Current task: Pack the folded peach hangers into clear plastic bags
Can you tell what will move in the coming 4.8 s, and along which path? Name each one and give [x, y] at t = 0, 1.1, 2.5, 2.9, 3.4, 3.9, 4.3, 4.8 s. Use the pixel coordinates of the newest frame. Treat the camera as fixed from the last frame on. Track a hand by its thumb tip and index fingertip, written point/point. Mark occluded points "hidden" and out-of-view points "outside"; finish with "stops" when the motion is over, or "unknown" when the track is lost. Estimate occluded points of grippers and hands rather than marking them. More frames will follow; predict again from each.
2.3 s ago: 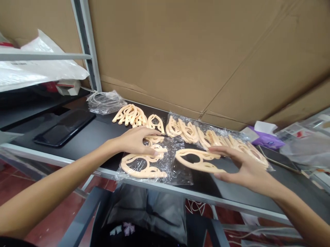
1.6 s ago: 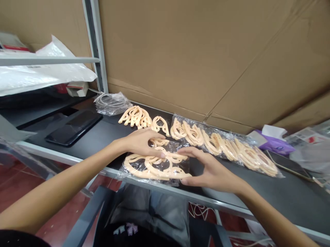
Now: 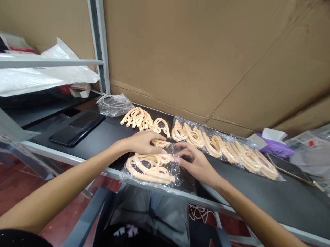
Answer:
clear plastic bag of hangers: [154, 165] [154, 168] [160, 167] stops
folded peach hanger: [161, 128] [161, 128] [161, 128] [160, 124] [160, 124] [164, 125] [199, 141] [194, 163]
left hand: [165, 153]/[167, 141] [164, 156]/[166, 142] [167, 152]/[166, 139] [167, 158]/[166, 143] [167, 158]/[166, 144] [167, 156]/[165, 144] [166, 154]/[166, 144] [165, 143]/[166, 142]
right hand: [175, 158]/[175, 147] [171, 165]/[175, 158] [181, 124]/[181, 123] [154, 129]/[163, 122] [157, 131]/[165, 122] [160, 125]/[169, 115] [204, 151]/[205, 130] [209, 177]/[211, 156]

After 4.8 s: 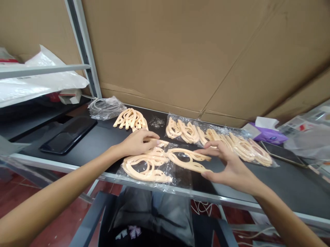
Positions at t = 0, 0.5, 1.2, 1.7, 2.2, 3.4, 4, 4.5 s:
clear plastic bag of hangers: [154, 166] [152, 166] [152, 166] [154, 161] [154, 161] [161, 173] [166, 164] [163, 167]
folded peach hanger: [188, 159] [173, 158] [159, 154] [157, 151] [157, 151] [160, 165] [169, 160] [165, 163]
left hand: [158, 142]/[160, 141] [158, 142]/[160, 140] [173, 157]/[177, 155] [149, 149]/[153, 139] [152, 152]/[155, 141] [170, 139]/[166, 138] [163, 134]/[159, 132] [153, 137]/[155, 137]
right hand: [203, 171]/[204, 151] [191, 170]/[189, 149] [174, 173]/[176, 148] [174, 163]/[176, 144] [175, 163]/[177, 142] [197, 161]/[193, 166] [192, 144]/[190, 140] [193, 149]/[190, 148]

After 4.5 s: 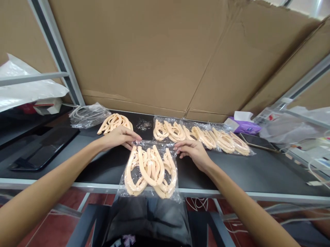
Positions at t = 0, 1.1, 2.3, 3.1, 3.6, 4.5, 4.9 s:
clear plastic bag of hangers: [151, 169] [150, 171] [149, 134] [159, 139] [146, 128] [141, 124] [138, 125]
folded peach hanger: [151, 165] [151, 169] [149, 134] [160, 138] [149, 127] hidden hidden
bunch of folded peach hangers: [115, 124] [115, 124] [115, 126] [122, 143] [116, 146] [111, 148] [110, 149]
clear plastic bag: [89, 115] [89, 115] [89, 115] [82, 128] [78, 127] [77, 127] [78, 124]
left hand: [139, 141]/[141, 141] [144, 144]/[143, 139] [132, 117]/[130, 116] [133, 130]/[132, 130] [126, 132]/[128, 135] [125, 136]/[127, 138] [127, 139]/[126, 140]
right hand: [177, 148]/[175, 147] [162, 151]/[165, 153] [161, 116]/[162, 118] [170, 120]/[171, 120] [145, 109]/[148, 109] [142, 112]/[144, 109] [142, 120]/[144, 115]

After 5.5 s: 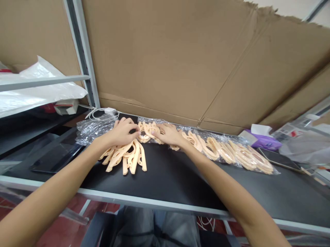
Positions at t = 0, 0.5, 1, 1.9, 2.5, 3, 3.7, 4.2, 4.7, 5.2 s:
bunch of folded peach hangers: [125, 154] [125, 155] [124, 155] [120, 156] [126, 163] [174, 171] [196, 167] [200, 168] [204, 168] [204, 166]
clear plastic bag: [96, 130] [96, 130] [96, 129] [90, 130] [91, 133] [114, 158] [143, 165] [143, 170] [144, 170] [147, 169]
left hand: [140, 133]/[139, 134] [141, 134]/[141, 129] [141, 133]/[140, 131] [123, 118]/[128, 115] [114, 162]/[117, 157] [154, 169]/[157, 164] [182, 188]/[190, 178] [129, 184]/[133, 160] [134, 174]/[131, 152] [142, 185]/[141, 161]
right hand: [151, 131]/[155, 125] [152, 132]/[155, 126] [149, 144]/[150, 133] [129, 159]/[127, 146] [127, 192]/[124, 174] [178, 181]/[180, 177] [194, 181]/[191, 165] [207, 178]/[203, 165] [213, 180]/[211, 164] [183, 199]/[179, 187]

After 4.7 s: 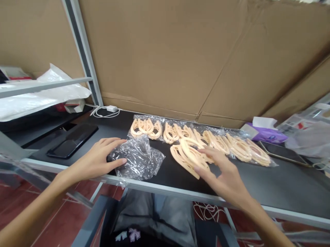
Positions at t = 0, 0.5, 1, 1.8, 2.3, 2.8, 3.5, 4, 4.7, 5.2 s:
clear plastic bag: [138, 158] [138, 157] [143, 163] [144, 160] [146, 159] [144, 159] [148, 160] [146, 158] stops
folded peach hanger: hidden [169, 172] [197, 184] [178, 177] [167, 167] [163, 166] [162, 166] [157, 161] [143, 156] [140, 159]
left hand: [127, 160]/[126, 143] [133, 169]/[134, 150] [131, 179]/[138, 151] [138, 166]/[140, 146] [138, 163]/[140, 144] [133, 160]/[134, 141] [139, 174]/[147, 141] [140, 168]/[145, 138] [141, 161]/[144, 136] [141, 162]/[144, 144]
right hand: [196, 167]/[196, 153] [169, 182]/[167, 172] [202, 198]/[197, 179] [182, 185]/[175, 171] [170, 176]/[167, 163] [171, 178]/[172, 162] [174, 180]/[173, 162] [168, 172]/[172, 156] [157, 166]/[162, 159] [188, 167]/[194, 153]

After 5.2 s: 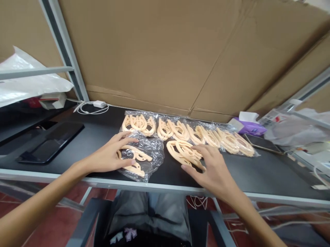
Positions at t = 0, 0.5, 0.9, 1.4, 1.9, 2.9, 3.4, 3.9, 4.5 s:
folded peach hanger: [134, 159] [134, 160] [134, 160] [131, 161] [131, 165] [129, 163] [128, 163] hidden hidden
folded peach hanger: hidden [185, 157] [177, 175] [161, 168] [138, 162] [134, 158] [132, 159] [136, 160] [137, 161]
folded peach hanger: hidden hidden hidden hidden [180, 153] [186, 164] [158, 166] [142, 145] [137, 149]
left hand: [136, 162]/[138, 142] [136, 158]/[138, 143] [132, 148]/[132, 149] [133, 144]/[134, 146] [134, 146]/[135, 146] [133, 143]/[134, 145] [134, 143]/[135, 145] [135, 150]/[135, 130] [134, 161]/[138, 137]
right hand: [184, 163]/[189, 149] [198, 164]/[201, 151] [189, 185]/[189, 168] [171, 180]/[175, 166] [152, 179]/[155, 160] [196, 174]/[197, 161] [173, 177]/[176, 162] [151, 151]/[153, 148] [151, 155]/[149, 156]

